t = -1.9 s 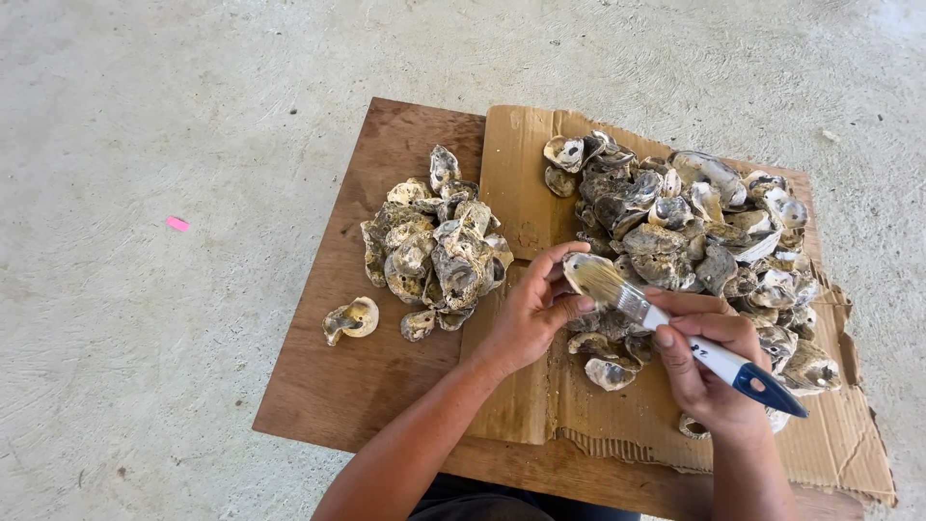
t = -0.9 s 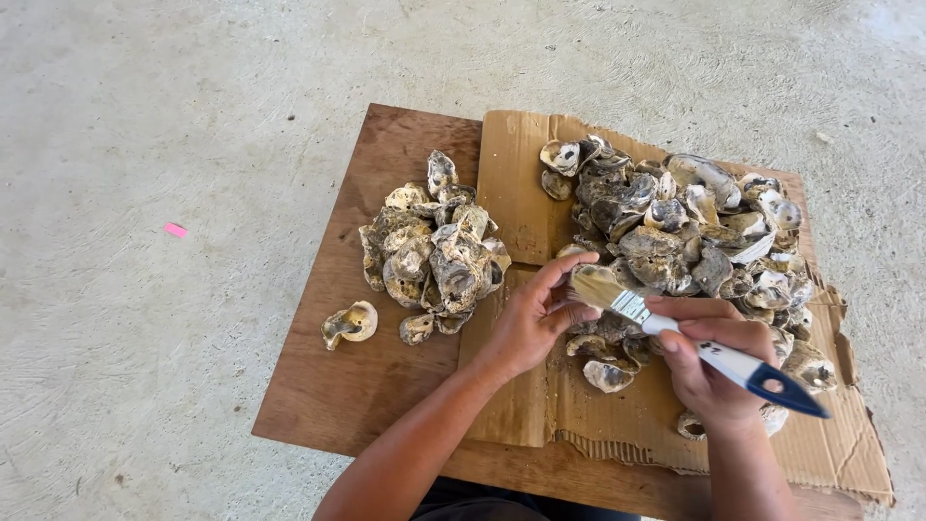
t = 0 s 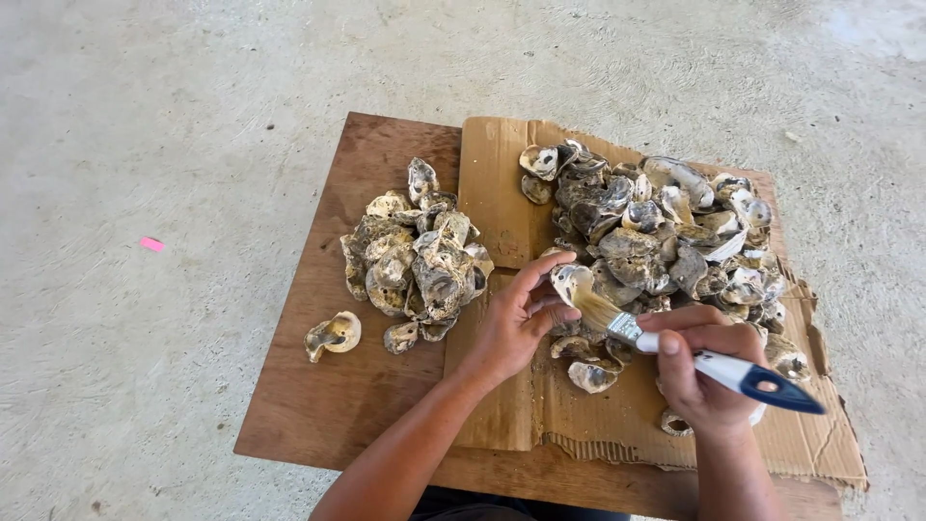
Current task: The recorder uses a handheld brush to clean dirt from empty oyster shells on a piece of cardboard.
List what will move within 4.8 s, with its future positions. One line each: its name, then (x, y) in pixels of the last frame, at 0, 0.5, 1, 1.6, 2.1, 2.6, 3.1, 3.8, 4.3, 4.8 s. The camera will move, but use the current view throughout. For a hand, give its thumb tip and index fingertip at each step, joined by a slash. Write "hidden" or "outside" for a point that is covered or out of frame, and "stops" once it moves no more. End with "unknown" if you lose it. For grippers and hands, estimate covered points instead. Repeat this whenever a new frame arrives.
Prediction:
paintbrush with white and blue handle: (694, 357) (687, 354) (669, 345) (670, 349) (681, 342) (676, 339) (684, 344) (660, 331) (645, 332) (655, 337)
left hand: (574, 311)/(577, 256) (577, 310)/(578, 254) (573, 310)/(571, 255) (574, 310)/(572, 256) (578, 315)/(577, 258) (574, 318)/(568, 259) (574, 321)/(567, 261) (563, 305)/(555, 250) (554, 302)/(553, 255) (554, 306)/(552, 251)
right hand: (668, 335)/(689, 333) (659, 333)/(685, 330) (654, 347)/(672, 328) (650, 334)/(672, 328) (677, 336)/(687, 323) (674, 332)/(677, 322) (680, 336)/(682, 328) (656, 324)/(661, 318) (637, 324)/(645, 320) (648, 327)/(653, 322)

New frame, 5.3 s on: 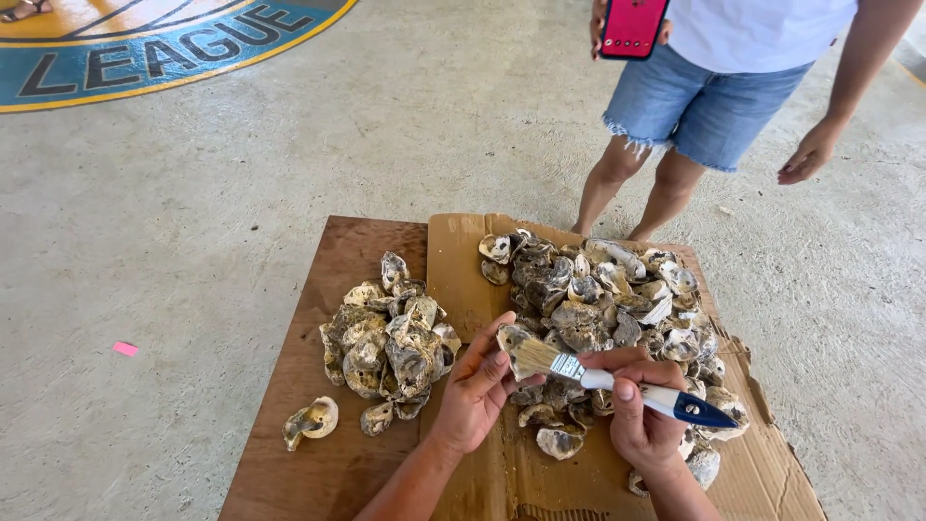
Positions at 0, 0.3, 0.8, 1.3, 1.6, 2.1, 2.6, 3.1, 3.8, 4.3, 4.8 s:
paintbrush with white and blue handle: (622, 388) (644, 389) (621, 389) (620, 392) (624, 390) (629, 389) (625, 387) (594, 388) (624, 385) (633, 381) (642, 372)
left hand: (503, 354)/(510, 315) (500, 352)/(507, 314) (504, 354)/(517, 320) (499, 351)/(518, 318) (504, 352)/(521, 318) (506, 355)/(522, 318) (506, 354)/(521, 319) (508, 356)/(518, 320) (520, 363)/(520, 325) (523, 365)/(524, 324) (513, 359)/(511, 319)
right hand: (624, 380)/(627, 372) (650, 382)/(650, 373) (622, 385)/(623, 376) (619, 388)/(621, 381) (621, 385)/(625, 378) (630, 384)/(633, 376) (627, 382)/(627, 372) (591, 378)/(596, 377) (624, 371)/(622, 371) (635, 364)/(634, 366) (646, 353)/(638, 358)

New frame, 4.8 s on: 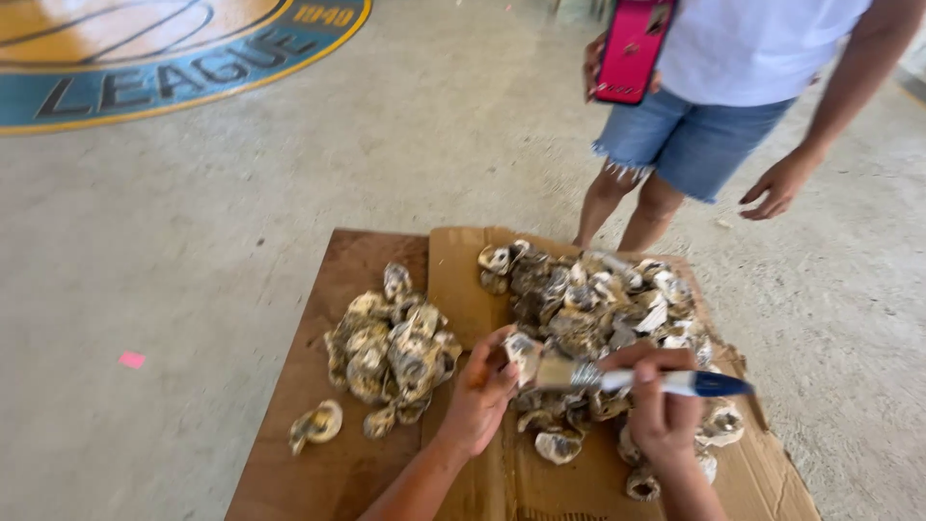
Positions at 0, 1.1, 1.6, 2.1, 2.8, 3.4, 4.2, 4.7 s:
paintbrush with white and blue handle: (641, 381) (623, 389) (629, 382) (596, 385) (593, 385) (587, 381) (623, 397) (628, 396)
left hand: (514, 366)/(513, 327) (521, 372)/(512, 329) (519, 373)/(512, 331) (523, 381)/(515, 335) (523, 375)/(514, 330) (519, 373)/(510, 332) (534, 378)/(524, 348) (532, 374)/(520, 343)
right hand: (645, 361)/(638, 366) (619, 372)/(622, 370) (627, 367)/(627, 366) (596, 380)/(600, 373) (592, 378)/(599, 371) (578, 376)/(593, 368) (625, 396)/(627, 383) (623, 386)/(635, 383)

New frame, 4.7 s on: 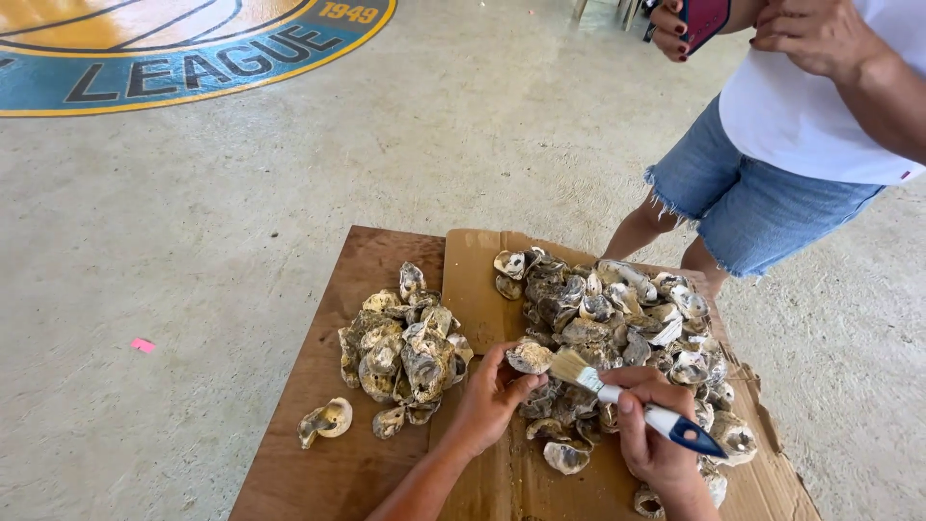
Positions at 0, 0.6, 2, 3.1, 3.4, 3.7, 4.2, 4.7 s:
left hand: (536, 381)/(524, 350) (518, 371)/(517, 350) (529, 376)/(517, 336) (540, 385)/(530, 348) (532, 388)/(522, 357) (525, 378)/(521, 359) (532, 390)/(530, 353) (532, 384)/(533, 353)
right hand: (628, 395)/(641, 391) (621, 400)/(632, 395) (634, 404)/(641, 396) (643, 396)/(647, 385) (631, 394)/(641, 387) (642, 386)/(652, 380) (643, 383)/(643, 382) (627, 386)/(629, 379)

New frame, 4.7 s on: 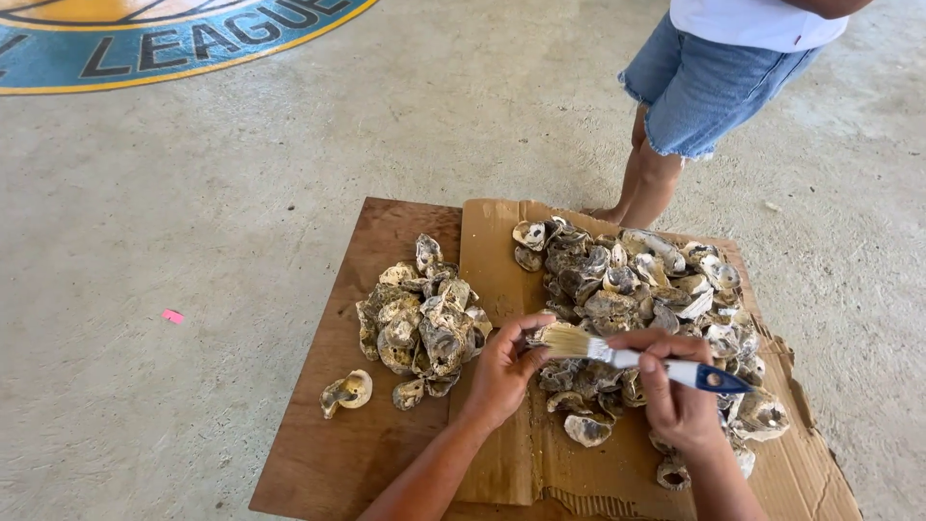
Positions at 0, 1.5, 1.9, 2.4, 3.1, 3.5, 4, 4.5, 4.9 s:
paintbrush with white and blue handle: (645, 362) (640, 366) (638, 364) (636, 372) (681, 358) (679, 365) (674, 367) (638, 368) (670, 373)
left hand: (549, 353)/(551, 322) (556, 357)/(544, 317) (557, 355)/(550, 317) (554, 363)/(549, 321) (551, 345)/(541, 301) (546, 348)/(540, 310) (544, 345)/(541, 311) (547, 352)/(547, 311) (550, 351)/(553, 315)
right hand: (648, 355)/(650, 348) (643, 358)/(649, 351) (639, 357)/(644, 349) (639, 365)/(642, 360) (683, 348)/(691, 343) (683, 360)/(688, 352) (678, 361)/(686, 352) (642, 366)/(646, 358) (672, 362)/(675, 357)

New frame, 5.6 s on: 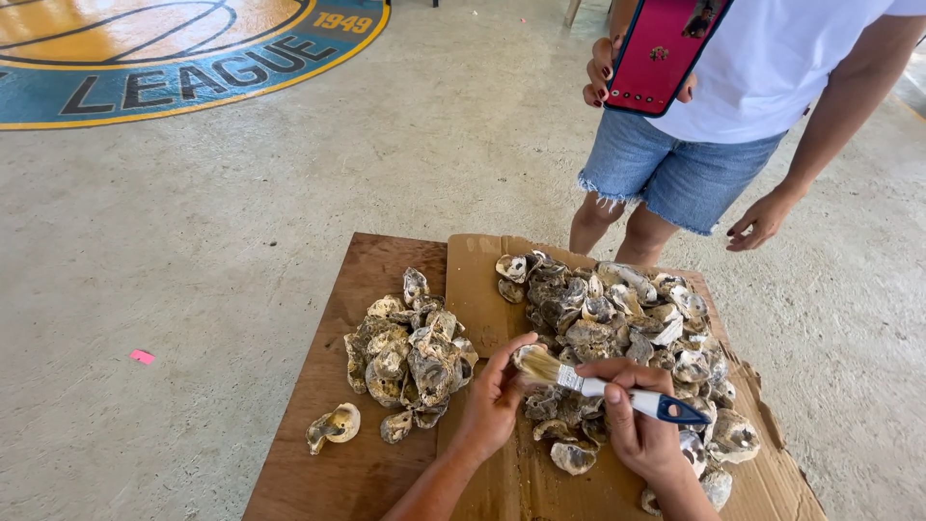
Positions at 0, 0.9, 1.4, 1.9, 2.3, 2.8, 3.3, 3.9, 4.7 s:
paintbrush with white and blue handle: (613, 392) (646, 393) (620, 393) (663, 384) (631, 390) (618, 389) (657, 388) (666, 389) (658, 388)
right hand: (615, 388)/(620, 378) (647, 380)/(651, 374) (623, 390)/(627, 378) (669, 379)/(678, 368) (630, 378)/(640, 376) (612, 383)/(628, 375) (655, 382)/(668, 384) (664, 382)/(678, 380) (669, 387)/(671, 377)

